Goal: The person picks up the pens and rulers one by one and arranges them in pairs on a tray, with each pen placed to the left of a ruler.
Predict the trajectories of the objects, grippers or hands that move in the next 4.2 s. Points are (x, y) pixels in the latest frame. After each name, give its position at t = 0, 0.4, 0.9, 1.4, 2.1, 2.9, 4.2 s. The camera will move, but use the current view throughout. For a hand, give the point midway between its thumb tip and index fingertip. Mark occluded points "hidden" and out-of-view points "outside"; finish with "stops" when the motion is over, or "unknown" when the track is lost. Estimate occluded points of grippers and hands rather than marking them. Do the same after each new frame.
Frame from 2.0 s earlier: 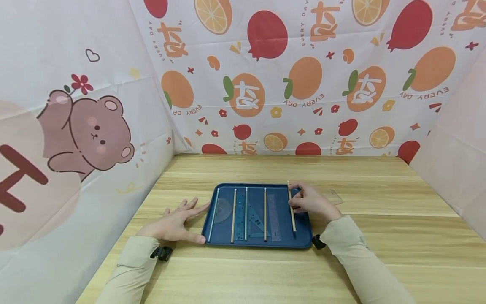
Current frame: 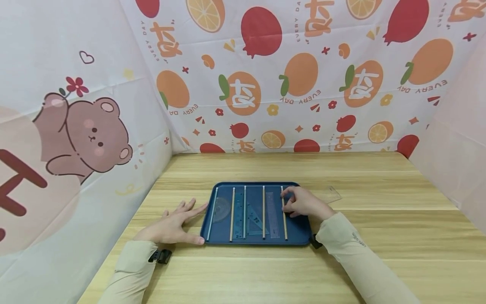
clear triangle ruler: (330, 195) (330, 195) (330, 195) (330, 195) (327, 198) (328, 200) (330, 205)
right hand: (269, 204) (277, 197) (298, 187) (313, 188) (316, 193) (314, 194) (316, 200)

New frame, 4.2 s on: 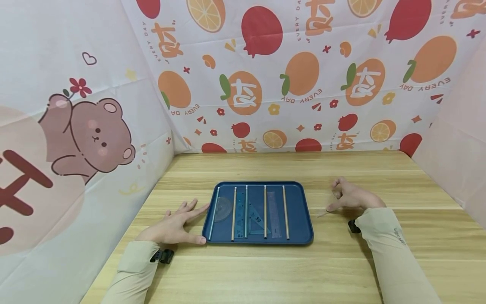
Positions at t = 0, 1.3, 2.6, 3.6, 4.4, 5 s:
clear triangle ruler: (332, 204) (330, 193) (328, 193) (320, 193) (311, 197) (302, 202)
right hand: (318, 200) (319, 185) (314, 182) (307, 183) (296, 186) (288, 191)

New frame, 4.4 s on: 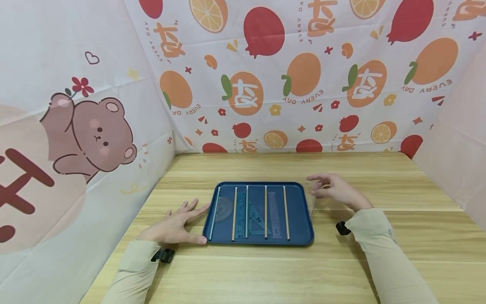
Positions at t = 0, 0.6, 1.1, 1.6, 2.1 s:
clear triangle ruler: (312, 198) (303, 202) (297, 204) stops
right hand: (297, 186) (289, 192) (284, 196) stops

